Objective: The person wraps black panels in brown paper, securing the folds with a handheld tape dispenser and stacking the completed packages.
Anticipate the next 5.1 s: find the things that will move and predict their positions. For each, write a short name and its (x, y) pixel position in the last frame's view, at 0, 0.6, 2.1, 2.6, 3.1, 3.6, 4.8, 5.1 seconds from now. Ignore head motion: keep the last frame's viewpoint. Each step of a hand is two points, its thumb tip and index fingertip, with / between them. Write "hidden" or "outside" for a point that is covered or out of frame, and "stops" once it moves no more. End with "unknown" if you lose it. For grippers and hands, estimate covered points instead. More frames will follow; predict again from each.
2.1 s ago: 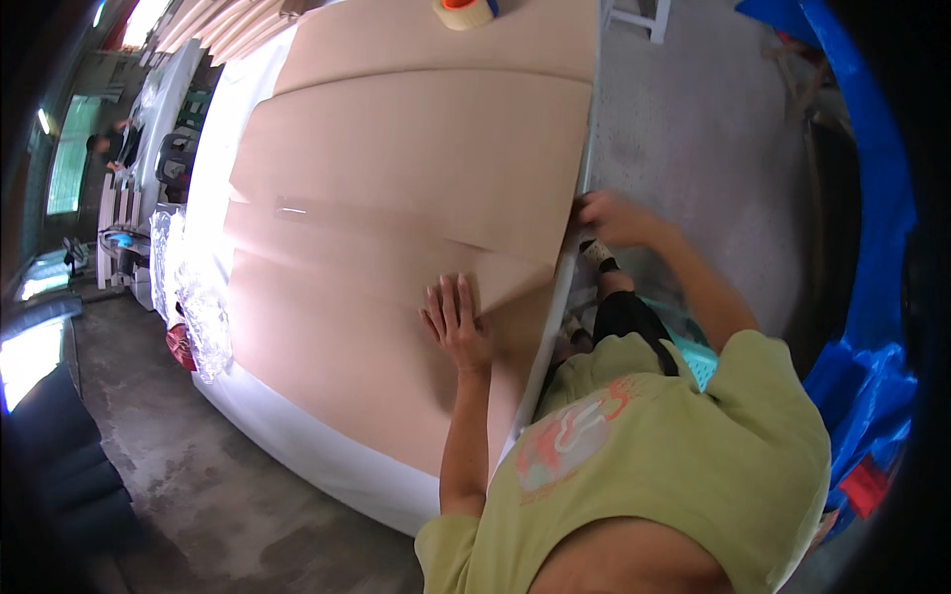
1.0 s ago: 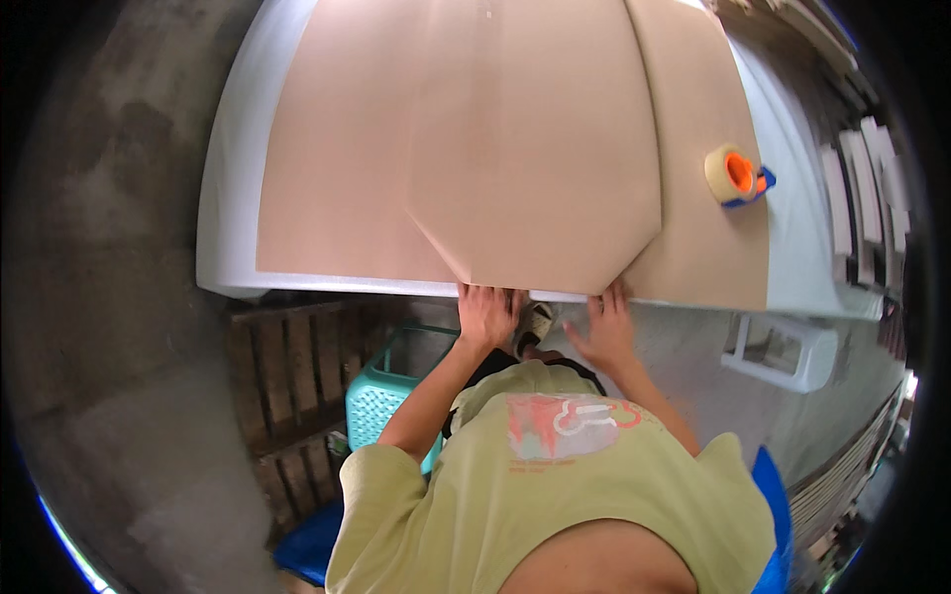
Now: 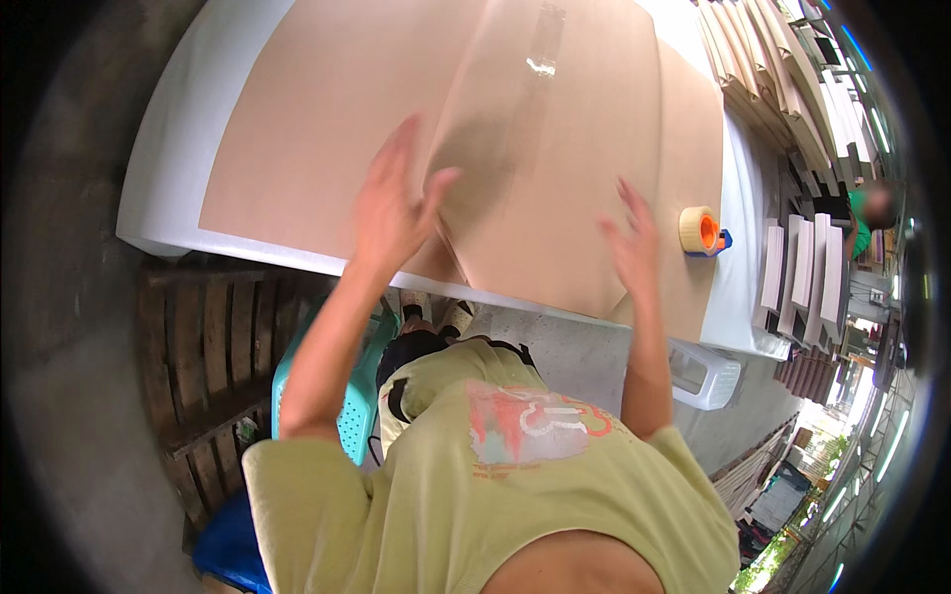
panel wrapped in brown paper: (547, 134) (546, 135) (590, 143) (575, 123) (585, 113) (613, 122) (585, 105) (583, 105)
blue and orange tape dispenser: (703, 232) (703, 232) (703, 232) (703, 232) (703, 232) (703, 232) (604, 216) (562, 215)
left hand: (448, 194)/(428, 136) (468, 228)/(505, 176) (437, 201)/(483, 173) (481, 196)/(486, 191) (524, 204)/(525, 173) (556, 201)/(514, 172) (453, 170)/(489, 141) (460, 145)/(485, 142)
right hand: (590, 232)/(613, 193) (527, 246)/(534, 193) (608, 248)/(599, 234) (613, 240)/(613, 229) (617, 233)/(625, 233) (609, 229)/(635, 211) (603, 195)/(576, 164) (564, 197)/(534, 170)

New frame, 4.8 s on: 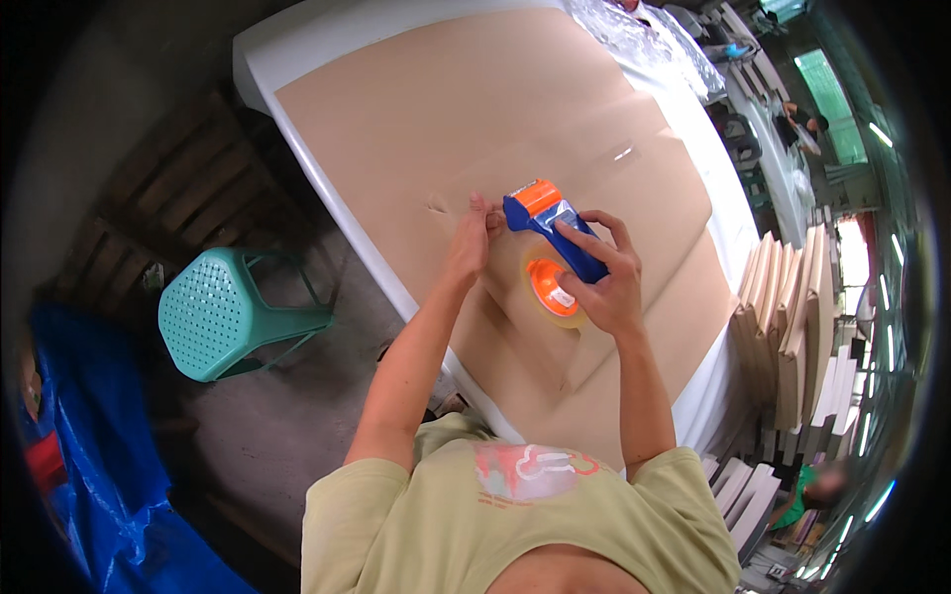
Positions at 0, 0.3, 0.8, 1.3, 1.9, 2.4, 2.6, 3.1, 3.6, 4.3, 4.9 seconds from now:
panel wrapped in brown paper: (602, 208) (602, 214) (583, 228) (583, 225) (578, 251) (569, 238) (591, 230) (594, 216) (562, 182) (545, 164) (604, 223)
blue and orange tape dispenser: (556, 255) (528, 248) (552, 293) (546, 291) (623, 396) (654, 424) (642, 436) (632, 439) stops
left hand: (472, 187)/(513, 201) (491, 186)/(511, 201) (510, 197)/(496, 179) (450, 152)/(379, 136) (508, 224)/(512, 198) (496, 210)/(483, 166) (488, 178)/(473, 156) (514, 154)/(490, 145) (573, 130)/(556, 116) (440, 116)/(450, 119) (528, 144)/(543, 148)
right hand: (569, 276)/(562, 227) (537, 266)/(529, 224) (557, 304)/(548, 270) (549, 295)/(542, 266) (615, 386)/(610, 365) (668, 402)/(657, 398) (665, 439)/(657, 425) (602, 340)/(602, 334) (472, 295)/(460, 288) (621, 231)/(631, 254) (642, 339)/(633, 328)

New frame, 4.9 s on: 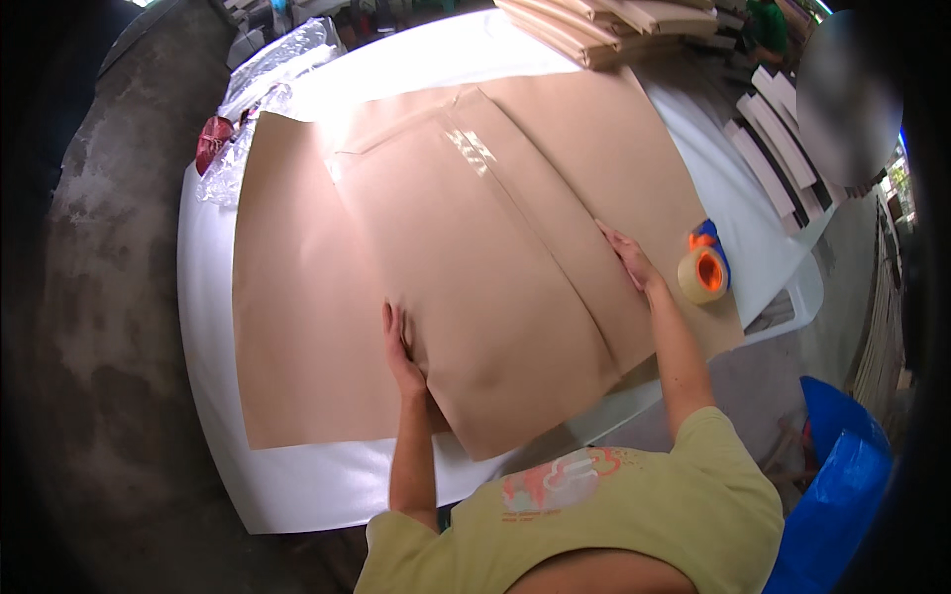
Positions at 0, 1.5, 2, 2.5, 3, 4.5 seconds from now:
panel wrapped in brown paper: (483, 260) (495, 280) (491, 268) (511, 292) (494, 324) (498, 262)
left hand: (390, 332)/(391, 304) (481, 380)/(438, 373) (430, 361)/(404, 373) (505, 374)/(454, 386) (422, 326)/(382, 303) (535, 370)/(525, 337)
right hand: (610, 225)/(593, 220) (599, 345)/(602, 288) (620, 251)/(629, 239) (613, 323)/(632, 263) (551, 220)/(542, 183) (563, 304)/(547, 257)

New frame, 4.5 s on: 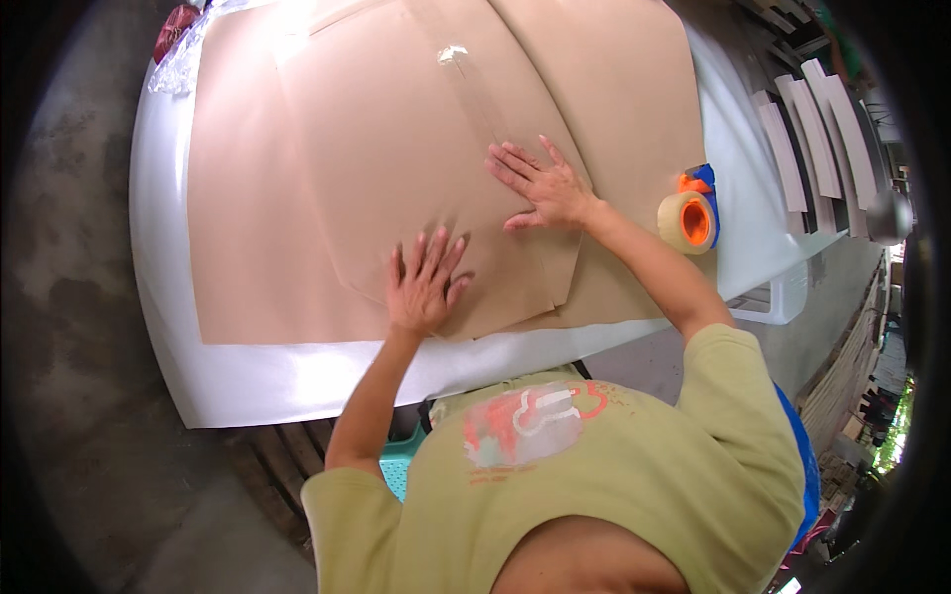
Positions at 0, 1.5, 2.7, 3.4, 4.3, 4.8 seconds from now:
panel wrapped in brown paper: (438, 156) (436, 149) (425, 137) (406, 121) (421, 120) (423, 113)
left hand: (462, 283)/(456, 244) (431, 252)/(424, 202) (380, 261)/(400, 225) (387, 244)/(379, 231) (410, 192)/(377, 186) (454, 180)/(413, 170)
right hand: (506, 215)/(495, 159) (502, 206)/(470, 188) (548, 204)/(520, 194) (539, 197)/(536, 177) (493, 177)/(521, 166) (522, 159)/(542, 104)

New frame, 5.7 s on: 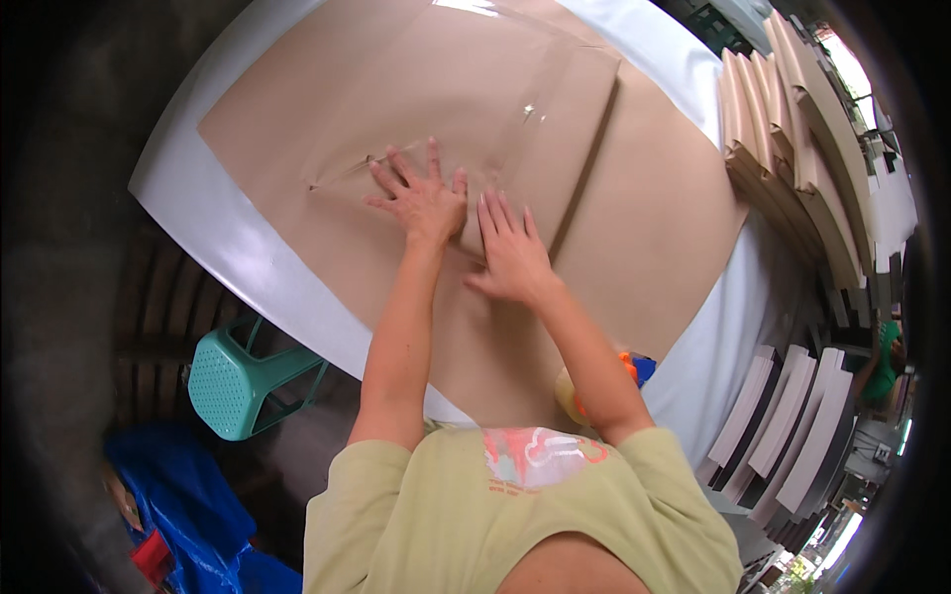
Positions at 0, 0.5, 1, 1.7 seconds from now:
panel wrapped in brown paper: (483, 119) (482, 133) (459, 129) (450, 119)
blue and orange tape dispenser: (617, 379) (592, 374) (548, 243) (422, 171)
left hand: (457, 171)/(428, 142) (450, 168)/(419, 138) (475, 187)/(442, 141) (378, 130)/(406, 135)
right hand: (469, 276)/(479, 204) (591, 391)/(616, 374) (585, 268)/(598, 187) (444, 188)/(418, 158)

